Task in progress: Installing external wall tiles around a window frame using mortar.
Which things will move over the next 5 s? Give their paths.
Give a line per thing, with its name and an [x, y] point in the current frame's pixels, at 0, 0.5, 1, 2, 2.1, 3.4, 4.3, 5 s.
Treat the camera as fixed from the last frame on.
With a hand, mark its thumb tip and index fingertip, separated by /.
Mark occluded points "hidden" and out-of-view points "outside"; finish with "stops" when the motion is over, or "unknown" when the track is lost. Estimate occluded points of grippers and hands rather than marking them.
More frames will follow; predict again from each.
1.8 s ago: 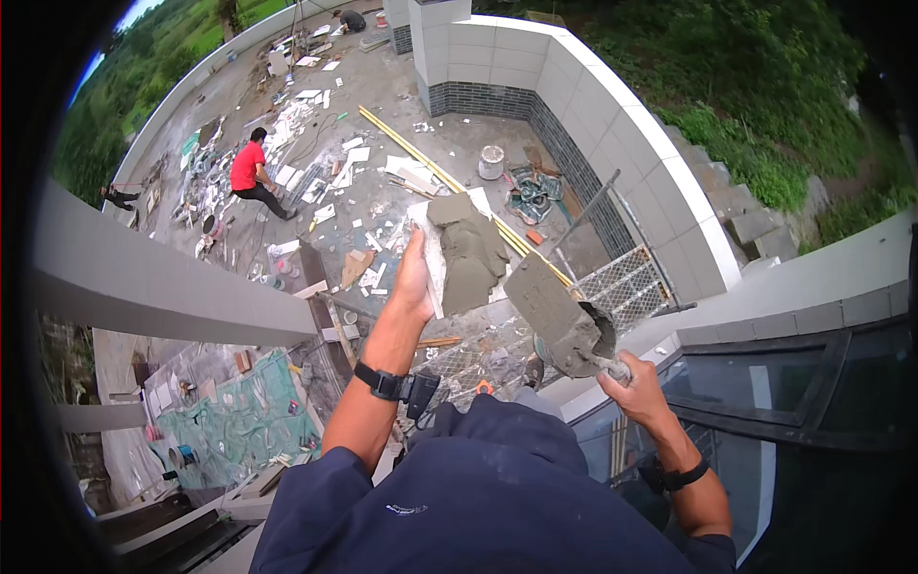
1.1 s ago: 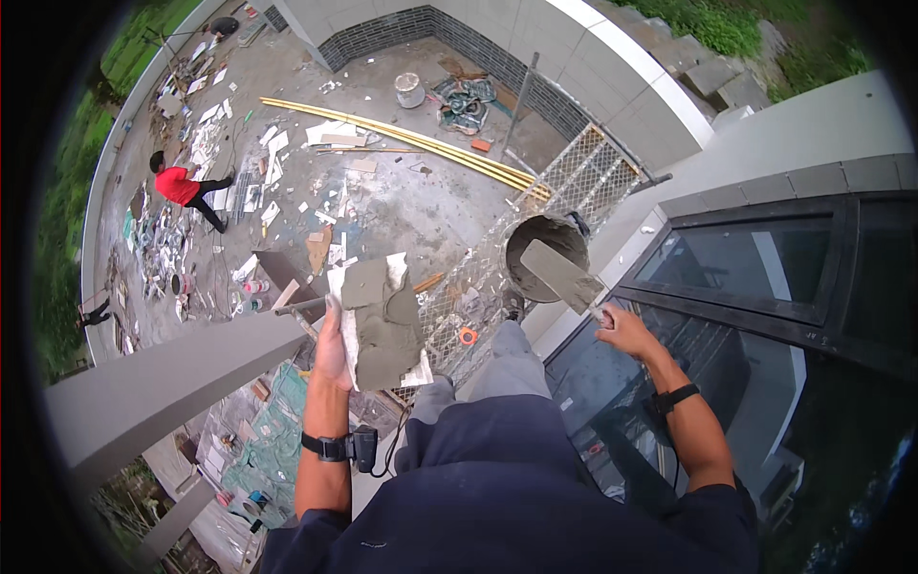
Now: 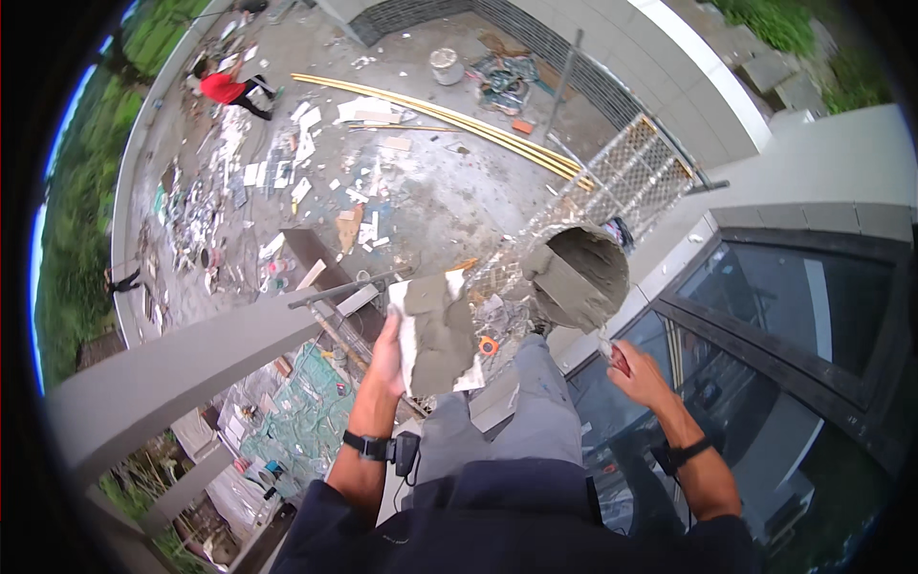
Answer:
white tile coated with mortar: [436, 334] [309, 412] [260, 456] [271, 435] [265, 433] [230, 361] [276, 448] [333, 486]
steel trowel with red handle: [574, 294] [492, 384] [368, 459] [382, 490] [374, 483] [329, 413] [378, 375] [349, 477]
left hand: [394, 307]/[433, 302] [244, 380]/[283, 354] [209, 439]/[223, 407] [219, 420]/[247, 382] [216, 420]/[244, 382] [196, 377]/[204, 332] [216, 424]/[243, 398] [274, 450]/[314, 433]
right hand: [608, 373]/[612, 353] [563, 436]/[560, 436] [468, 522]/[482, 517] [439, 531]/[468, 541] [438, 529]/[465, 539] [415, 485]/[436, 476] [499, 474]/[523, 465] outside

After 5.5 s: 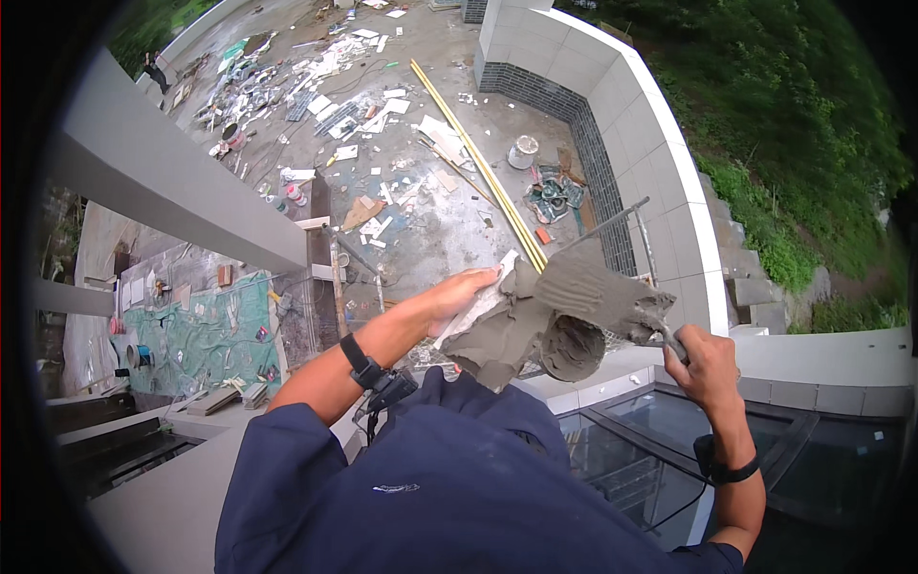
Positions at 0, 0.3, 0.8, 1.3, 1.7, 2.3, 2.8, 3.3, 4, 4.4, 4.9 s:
white tile coated with mortar: [496, 324] [501, 304] [496, 331] [493, 327] [499, 303] [495, 244] [453, 286] [469, 307] [517, 263] [503, 256] [512, 284]
steel trowel with red handle: [610, 300] [577, 317] [601, 291] [588, 328] [575, 306] [556, 319] [576, 367] [549, 347] [567, 325] [576, 294] [589, 357]
left hand: [497, 272]/[515, 288] [495, 261]/[515, 276] [503, 278]/[519, 291] [497, 276]/[510, 285] [487, 249]/[514, 264] [462, 204]/[493, 212] [442, 251]/[452, 254] [460, 272]/[466, 279] [488, 222]/[520, 233] [470, 214]/[497, 217] [491, 244]/[514, 250]
right hand: [668, 350]/[682, 350] [646, 357]/[654, 365] [670, 325]/[683, 322] [648, 358]/[658, 362] [612, 361]/[617, 373] [598, 372]/[604, 374] [577, 396]/[582, 395] [563, 377]/[564, 372] [592, 381]/[600, 360] [608, 382]/[621, 362] [594, 400]/[596, 392]

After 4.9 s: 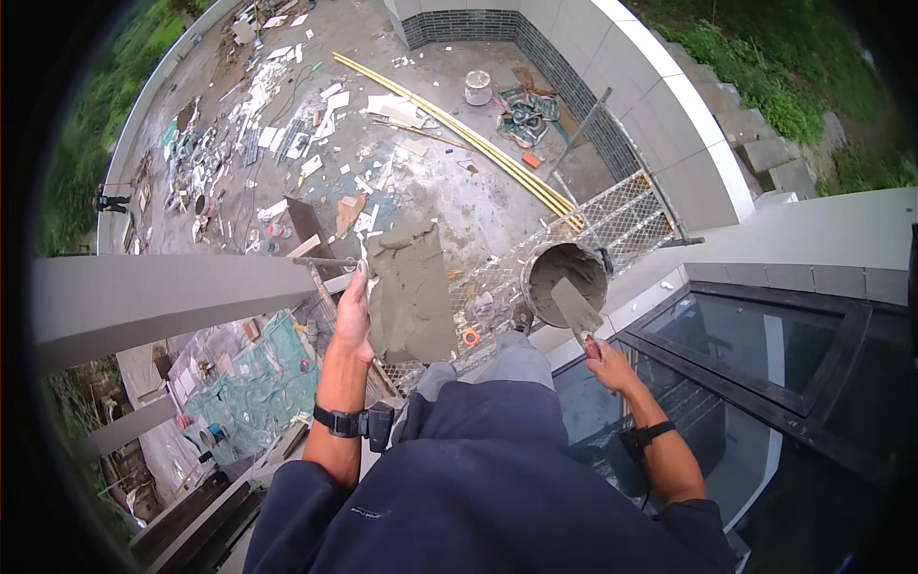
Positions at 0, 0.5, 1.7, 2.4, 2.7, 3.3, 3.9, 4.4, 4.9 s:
white tile coated with mortar: [410, 293] [391, 319] [214, 492] outside outside hidden hidden hidden hidden
left hand: [365, 264]/[402, 253] [341, 302]/[373, 288] [229, 515]/[215, 491] outside outside unknown
right hand: [594, 361]/[596, 348] [584, 351]/[581, 340] [246, 509]/[230, 491] [222, 565]/[227, 567] outside unknown

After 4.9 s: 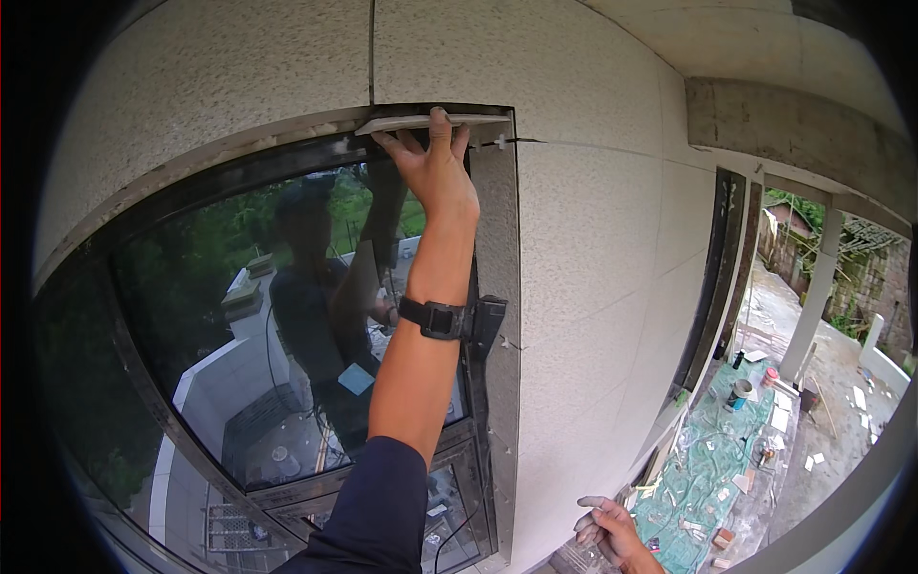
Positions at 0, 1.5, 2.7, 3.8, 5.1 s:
left hand: [443, 116]/[376, 127] [441, 105]/[377, 124] [453, 103]/[395, 118] [369, 121]/[395, 116] [359, 119]/[381, 115]
right hand: [597, 511]/[582, 505] [575, 548]/[565, 537] [457, 151]/[457, 139] [430, 119]/[448, 137] [416, 133]/[458, 117]

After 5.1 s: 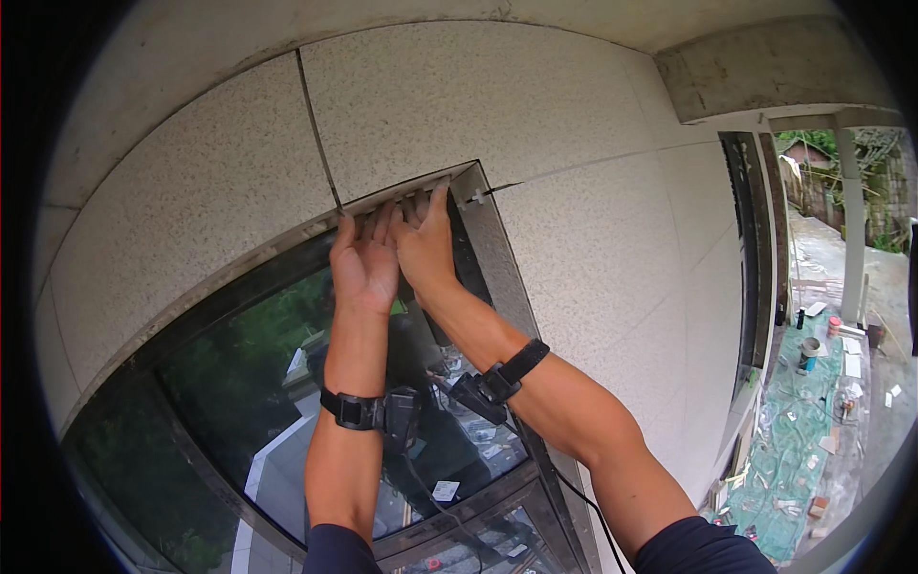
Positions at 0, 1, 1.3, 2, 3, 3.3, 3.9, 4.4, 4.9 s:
right hand: [399, 209]/[438, 178] [407, 225]/[445, 175] [409, 227]/[450, 174] [406, 231]/[449, 176] [381, 230]/[374, 214] [371, 221]/[371, 220] stops

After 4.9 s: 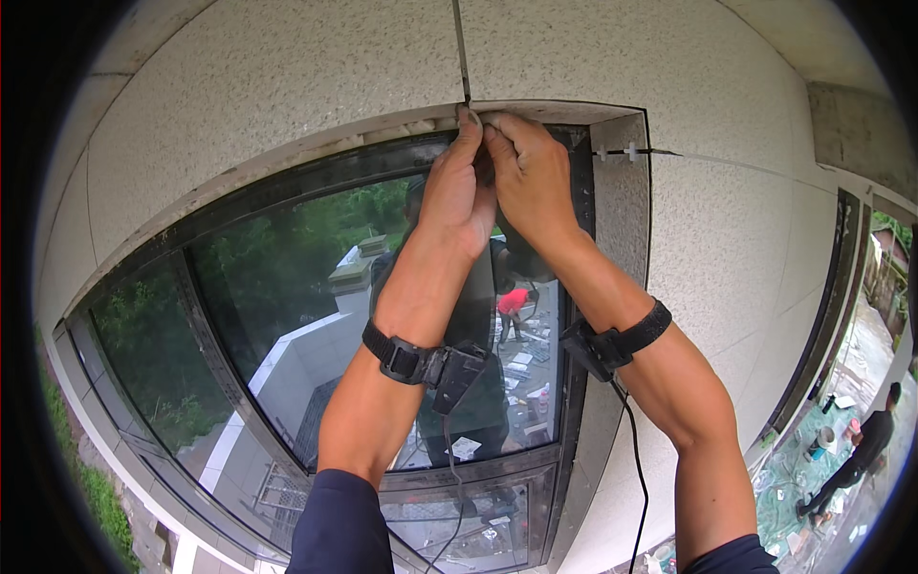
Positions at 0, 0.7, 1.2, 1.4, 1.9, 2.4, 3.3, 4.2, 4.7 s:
left hand: [460, 118]/[493, 120] [463, 118]/[490, 120] [464, 119]/[480, 124] [464, 119]/[479, 122] [462, 121]/[479, 123] [457, 122]/[479, 132] [459, 121]/[480, 132] [467, 122]/[484, 129] [473, 138]/[489, 137]
right hand: [495, 134]/[490, 130] [490, 135]/[489, 130] [533, 121]/[540, 139] [533, 120]/[540, 135] [530, 122]/[537, 136] [528, 124]/[536, 137] [532, 123]/[539, 138] [535, 128]/[541, 127] [531, 139]/[539, 131]

